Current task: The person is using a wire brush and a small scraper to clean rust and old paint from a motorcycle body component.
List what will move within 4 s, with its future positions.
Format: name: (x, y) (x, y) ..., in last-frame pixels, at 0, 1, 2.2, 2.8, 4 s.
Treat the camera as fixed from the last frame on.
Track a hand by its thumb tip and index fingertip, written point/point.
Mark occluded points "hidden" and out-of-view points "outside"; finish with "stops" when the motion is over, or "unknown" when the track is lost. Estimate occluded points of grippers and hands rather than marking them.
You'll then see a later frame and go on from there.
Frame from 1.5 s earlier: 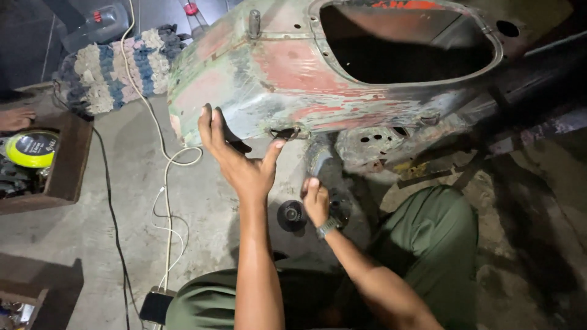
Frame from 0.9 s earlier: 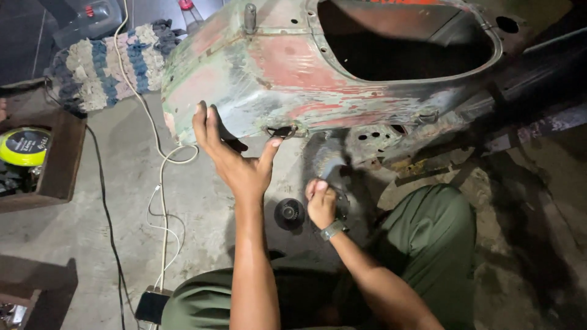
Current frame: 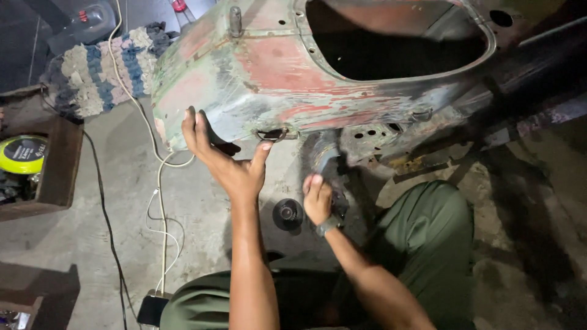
left hand: (275, 138)/(197, 112) (272, 138)/(192, 114) (277, 139)/(198, 111) (276, 138)/(198, 112) (234, 135)/(196, 111)
right hand: (317, 177)/(305, 191) (315, 183)/(302, 202) (316, 185)/(306, 203) (322, 173)/(313, 184) (316, 163)/(308, 181)

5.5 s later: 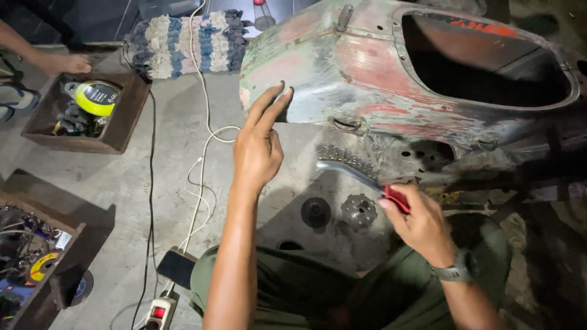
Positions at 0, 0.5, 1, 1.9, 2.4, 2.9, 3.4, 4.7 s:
wire brush with red handle: (361, 176) (367, 167) (378, 170) (375, 174) (372, 170) (379, 171) (369, 168) (342, 157)
left hand: (265, 130)/(294, 92) (266, 129)/(293, 96) (270, 136)/(285, 98) (271, 130)/(283, 100) (272, 129)/(282, 98) (274, 126)/(274, 97) (272, 126)/(277, 99) (267, 135)/(259, 97)
right hand: (382, 202)/(389, 187) (386, 196)/(395, 186) (399, 198)/(409, 189) (390, 196)/(407, 191) (388, 193)/(406, 188) (399, 196)/(417, 191) (389, 191)/(405, 187) (365, 176)/(380, 171)

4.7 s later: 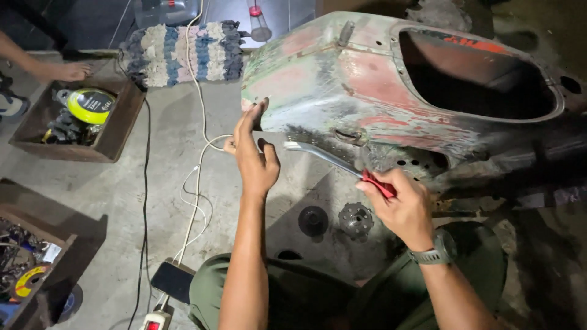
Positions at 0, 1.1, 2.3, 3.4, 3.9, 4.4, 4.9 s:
wire brush with red handle: (339, 163) (364, 179) (396, 205) (395, 169) (394, 171) (399, 180) (387, 166)
left hand: (265, 142)/(258, 105) (261, 144)/(259, 106) (320, 133)/(262, 103) (306, 130)/(275, 106) (306, 131)/(274, 107) (315, 126)/(272, 105) (316, 126)/(279, 105)
right hand: (361, 181)/(375, 177) (381, 200)/(394, 197) (410, 229)/(427, 219) (412, 193)/(422, 192) (411, 196)/(423, 195) (414, 200)/(424, 201) (402, 188)/(413, 187)

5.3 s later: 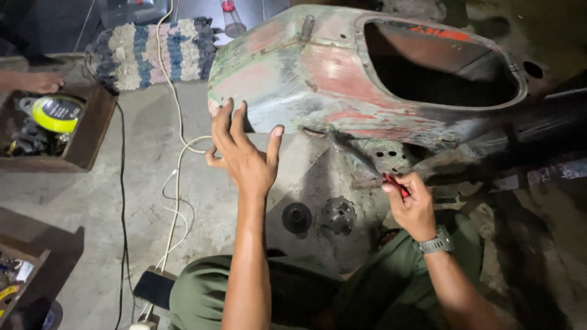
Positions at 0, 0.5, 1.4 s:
wire brush with red handle: (369, 165) (373, 166) (382, 171)
right hand: (382, 185)/(392, 182) (390, 187)/(398, 182) (393, 191)/(403, 190)

